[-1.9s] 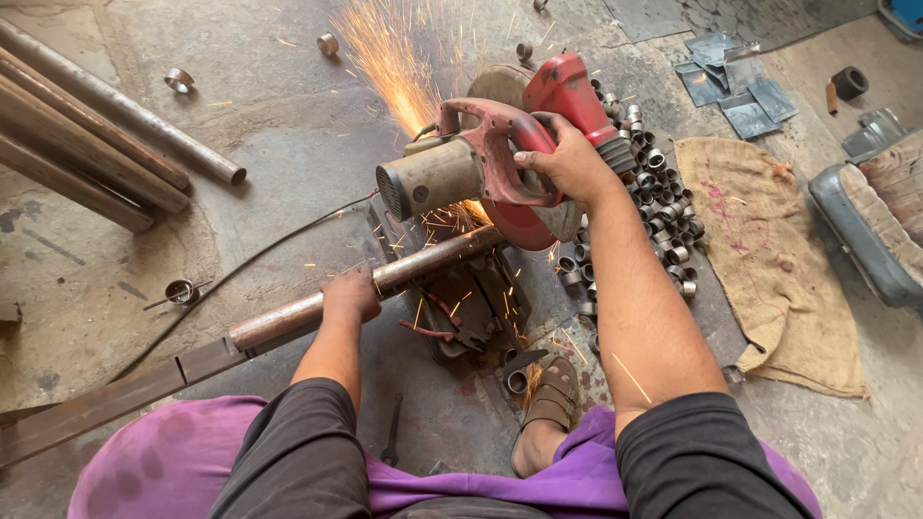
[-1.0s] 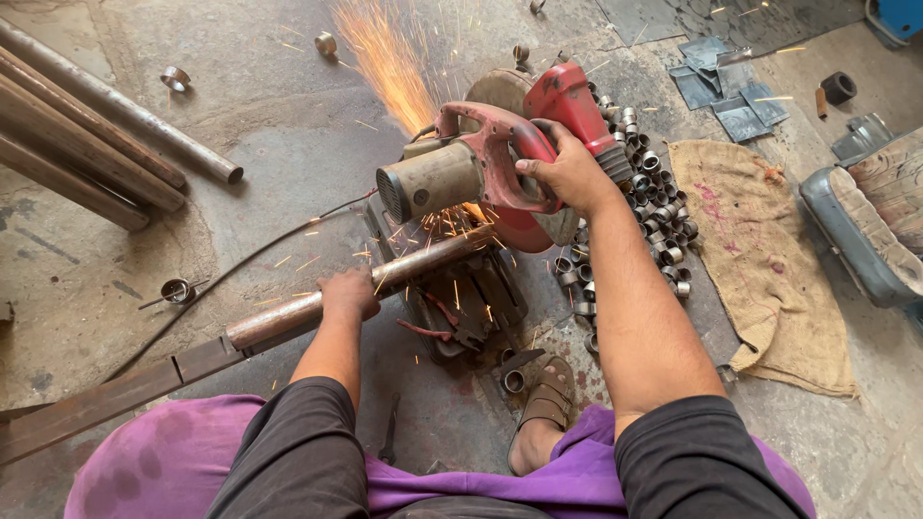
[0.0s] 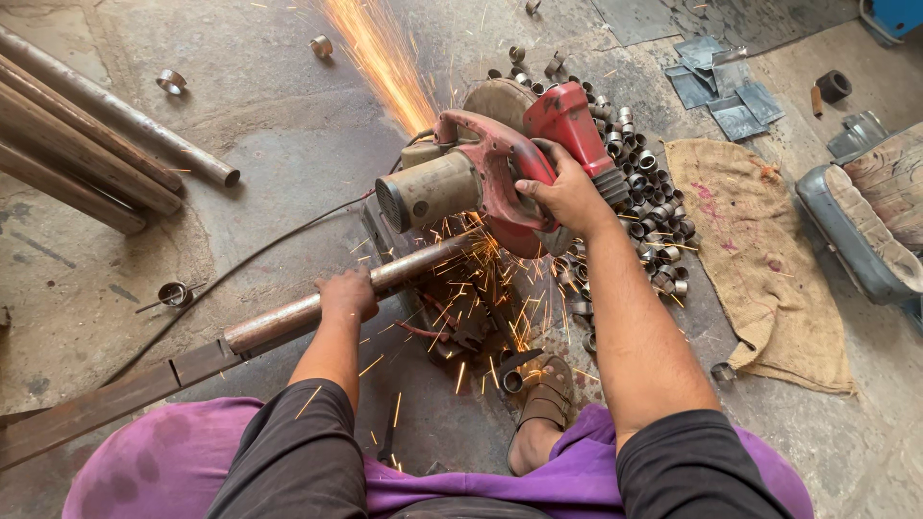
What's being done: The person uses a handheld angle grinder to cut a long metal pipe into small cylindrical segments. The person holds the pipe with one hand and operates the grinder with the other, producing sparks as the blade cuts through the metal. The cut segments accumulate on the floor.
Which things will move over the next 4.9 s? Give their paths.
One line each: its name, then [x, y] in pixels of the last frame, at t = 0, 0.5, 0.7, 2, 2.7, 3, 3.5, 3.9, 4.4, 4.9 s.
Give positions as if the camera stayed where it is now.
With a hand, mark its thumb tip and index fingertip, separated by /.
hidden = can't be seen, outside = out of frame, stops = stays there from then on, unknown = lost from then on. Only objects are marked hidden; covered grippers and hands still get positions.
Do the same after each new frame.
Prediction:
red chop saw: [498, 179] [498, 184] [497, 187] [499, 198] [499, 200] [504, 203] [497, 160] [485, 140] [488, 142] [495, 149]
long steel pipe: [365, 287] [363, 287] [364, 287] [364, 285] [364, 286] [364, 288] [366, 281] [370, 276] [354, 301] [337, 320]
left hand: [368, 300]/[362, 278] [364, 298]/[362, 280] [362, 300]/[362, 279] [362, 299]/[363, 280] [366, 300]/[364, 280] [361, 297]/[366, 279] [368, 288]/[365, 272] [375, 292]/[363, 269] [381, 288]/[375, 257] [403, 277]/[397, 254]
right hand: [516, 188]/[531, 143] [517, 198]/[531, 156] [517, 203]/[532, 161] [522, 226]/[536, 185] [522, 229]/[537, 187] [526, 239]/[541, 194] [516, 149]/[531, 100] [500, 106]/[515, 59] [506, 103]/[527, 57] [515, 116]/[536, 71]

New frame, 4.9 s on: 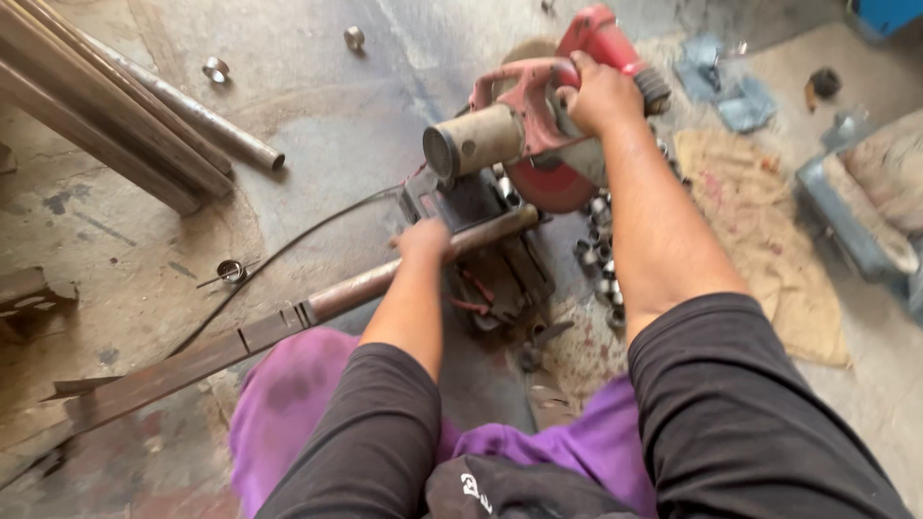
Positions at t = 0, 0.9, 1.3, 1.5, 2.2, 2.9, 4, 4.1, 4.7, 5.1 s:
red chop saw: [537, 130] [557, 118] [577, 98] [562, 77] [494, 79] [497, 90] [497, 85] [492, 89] [505, 89] [499, 92]
long steel pipe: [424, 261] [542, 224] [542, 224] [542, 224] [542, 224] [420, 221] [431, 216] [430, 218] [432, 209] [435, 207]
left hand: [443, 255]/[436, 235] [438, 286]/[440, 271] [446, 317]/[446, 291] [473, 305]/[477, 272] [422, 327]/[419, 294] [345, 268]/[342, 263] [350, 262]/[347, 249] [350, 264]/[347, 251] [368, 253]/[368, 234] [387, 266]/[377, 239]
right hand: [558, 96]/[577, 55] [574, 92]/[592, 44] [590, 72]/[595, 42] [573, 70]/[569, 55] [508, 47]/[504, 17] [525, 66]/[521, 58] [513, 66]/[497, 27] [505, 67]/[490, 32] [523, 45]/[538, 1] [498, 15]/outside

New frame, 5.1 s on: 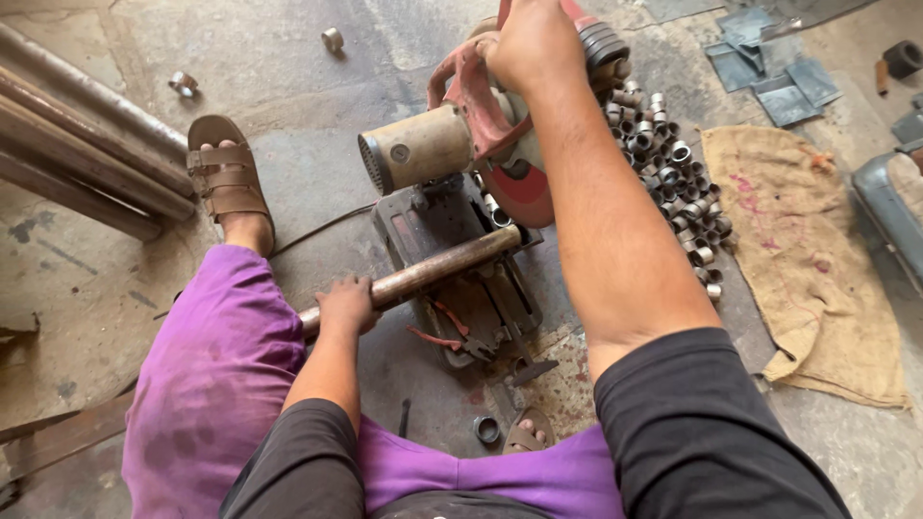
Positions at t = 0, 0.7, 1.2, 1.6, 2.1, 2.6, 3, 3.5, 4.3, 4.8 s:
red chop saw: [485, 133] [487, 141] [484, 141] [481, 143] [478, 143] [482, 137] [482, 139] [479, 145] [477, 149] [481, 158]
right hand: [477, 44]/[519, 17] [494, 97]/[498, 57] [493, 105]/[489, 72] [492, 107]/[493, 78] [486, 104]/[490, 71] [490, 94]/[490, 73] [487, 98]/[489, 70] [486, 105]/[488, 82] [487, 116]/[493, 92] [498, 145]/[501, 117]

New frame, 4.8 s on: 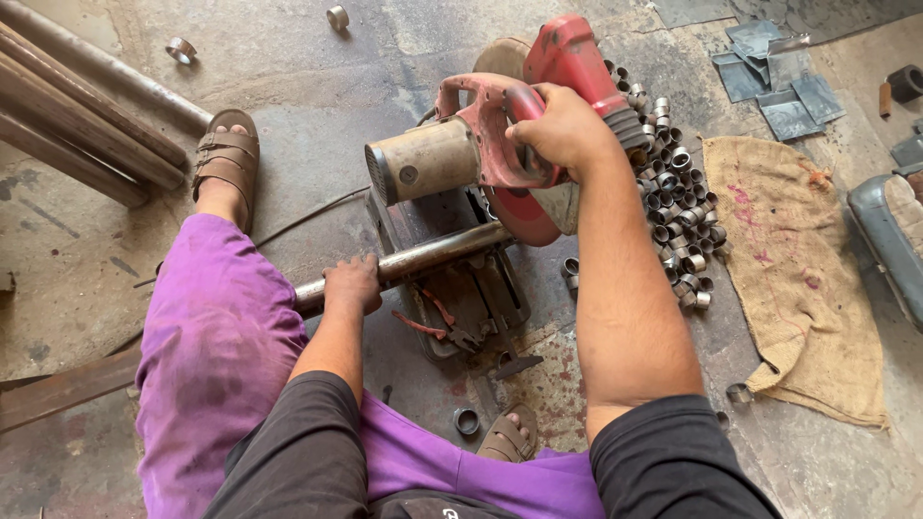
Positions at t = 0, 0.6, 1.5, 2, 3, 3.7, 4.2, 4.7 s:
red chop saw: [495, 148] [498, 158] [502, 160] [503, 161] [506, 166] [507, 170] [505, 174] [504, 178]
right hand: [513, 137]/[517, 108] [514, 158]/[519, 119] [515, 163]/[534, 96] [519, 165]/[525, 103] [522, 171]/[529, 111] [524, 179]/[530, 117] [523, 187]/[530, 125] [523, 198]/[532, 138]

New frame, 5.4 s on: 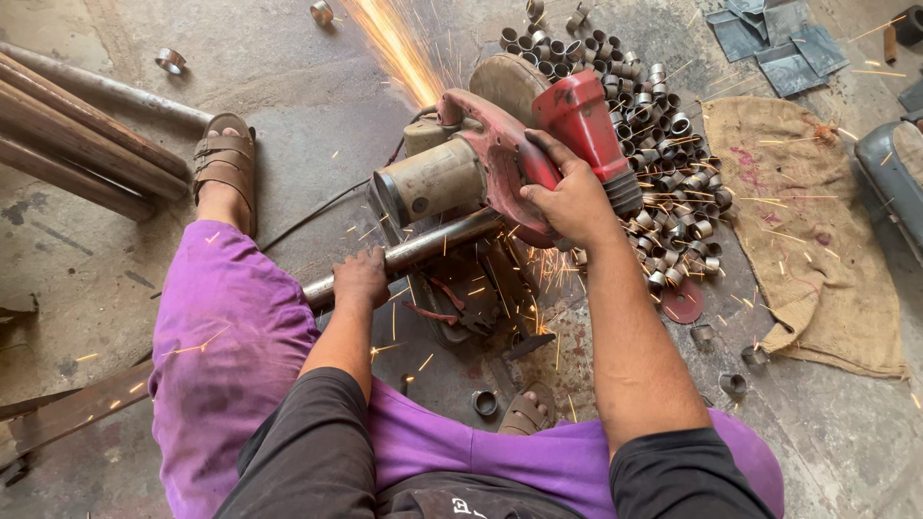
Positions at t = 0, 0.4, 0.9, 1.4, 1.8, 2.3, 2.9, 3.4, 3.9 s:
red chop saw: [502, 167] [503, 171] [504, 175] [504, 179] [504, 181] [505, 182] [504, 161] [494, 114] [496, 114]
right hand: [523, 195]/[530, 132] [526, 201]/[531, 141] [528, 208]/[534, 151] [527, 215]/[533, 157] [529, 219]/[534, 162] [531, 220]/[537, 162] [530, 188]/[529, 123] [506, 73]/[499, 11] [506, 76]/[500, 10]

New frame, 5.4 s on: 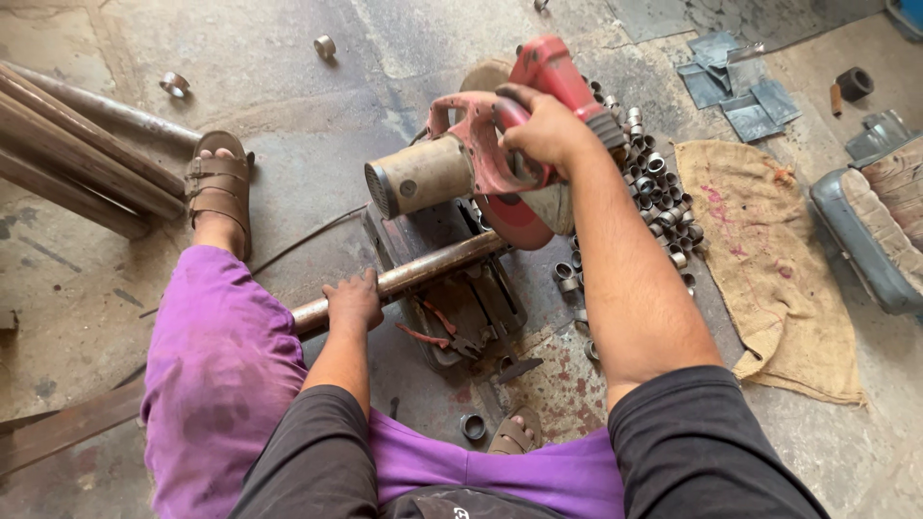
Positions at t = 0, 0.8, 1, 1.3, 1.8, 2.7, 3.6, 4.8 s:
red chop saw: [489, 159] [491, 171] [491, 170] [493, 171] [493, 171] [491, 177] [493, 185] [493, 199]
right hand: [507, 147]/[502, 87] [508, 174]/[504, 120] [507, 176]/[505, 120] [508, 177]/[508, 121] [511, 178]/[510, 123] [510, 191]/[512, 136] [514, 208]/[517, 151] [515, 230]/[520, 177]

